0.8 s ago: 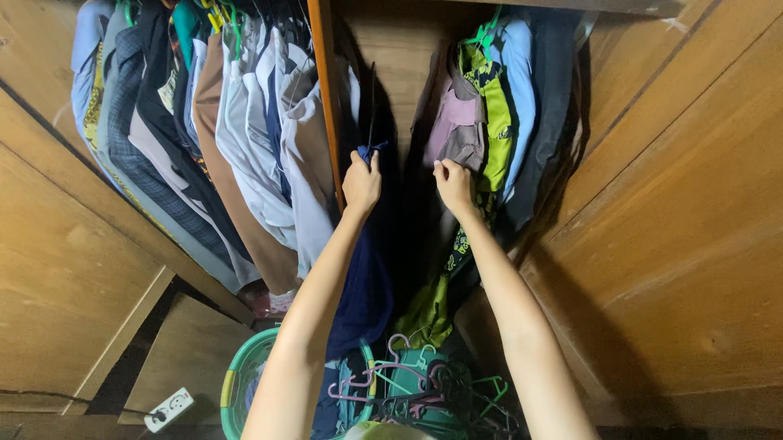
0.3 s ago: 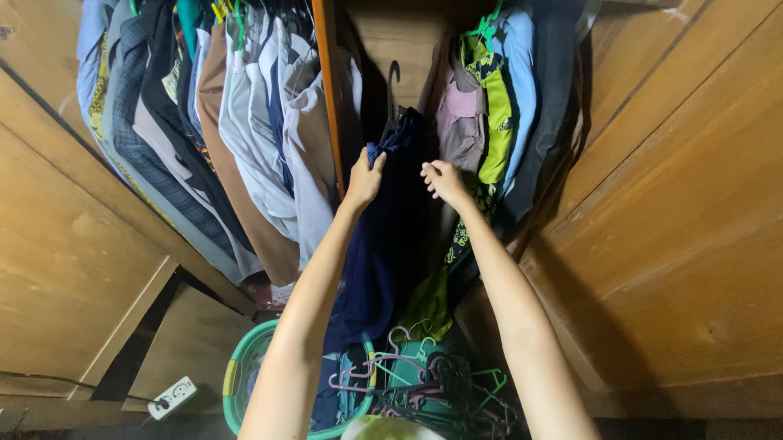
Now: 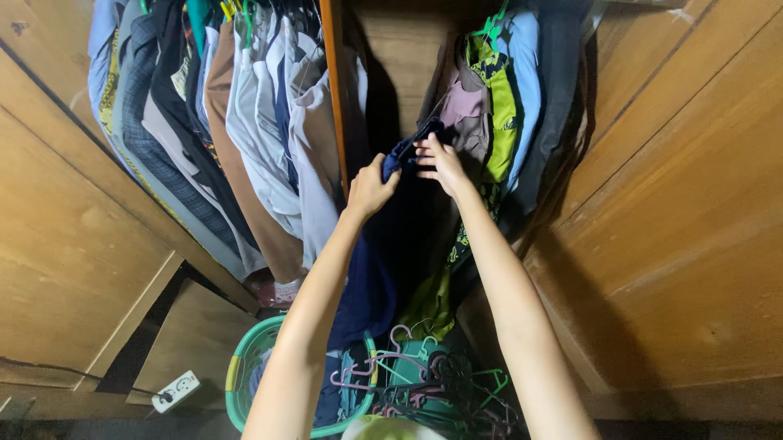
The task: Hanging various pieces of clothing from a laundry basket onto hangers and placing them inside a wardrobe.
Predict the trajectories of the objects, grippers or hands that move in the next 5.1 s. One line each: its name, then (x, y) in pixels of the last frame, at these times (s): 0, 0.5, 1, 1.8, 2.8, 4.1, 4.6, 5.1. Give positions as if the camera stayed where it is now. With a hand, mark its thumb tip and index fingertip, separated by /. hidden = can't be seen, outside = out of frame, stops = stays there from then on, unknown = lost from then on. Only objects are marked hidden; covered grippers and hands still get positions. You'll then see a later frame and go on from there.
navy blue pants on a black hanger: (385, 238) (387, 245) (408, 251) (411, 244) (424, 158) (425, 165) (428, 166) (441, 168)
left hand: (398, 171)/(387, 161) (401, 170)/(388, 170) (363, 154)/(353, 142) (365, 150)/(347, 132) (354, 122)/(335, 85) (383, 131)/(386, 101) (394, 138)/(386, 107) (389, 152)/(381, 126)
right hand: (430, 135)/(415, 145) (420, 139)/(407, 154) (434, 183)/(431, 174) (438, 170)/(438, 158) (453, 81)/(461, 67) (446, 102)/(464, 99) (451, 114)/(460, 126) (481, 115)/(490, 131)

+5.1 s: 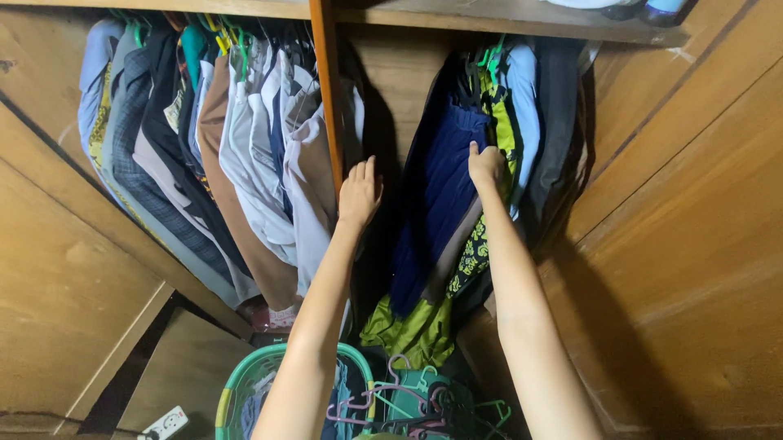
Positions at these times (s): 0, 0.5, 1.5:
navy blue pants on a black hanger: (434, 196) (426, 202) (427, 222)
left hand: (380, 181)/(372, 155) (376, 218)/(372, 202) (348, 310)/(346, 297)
right hand: (473, 141)/(483, 156) (443, 187)/(452, 191) (413, 306)/(423, 309)

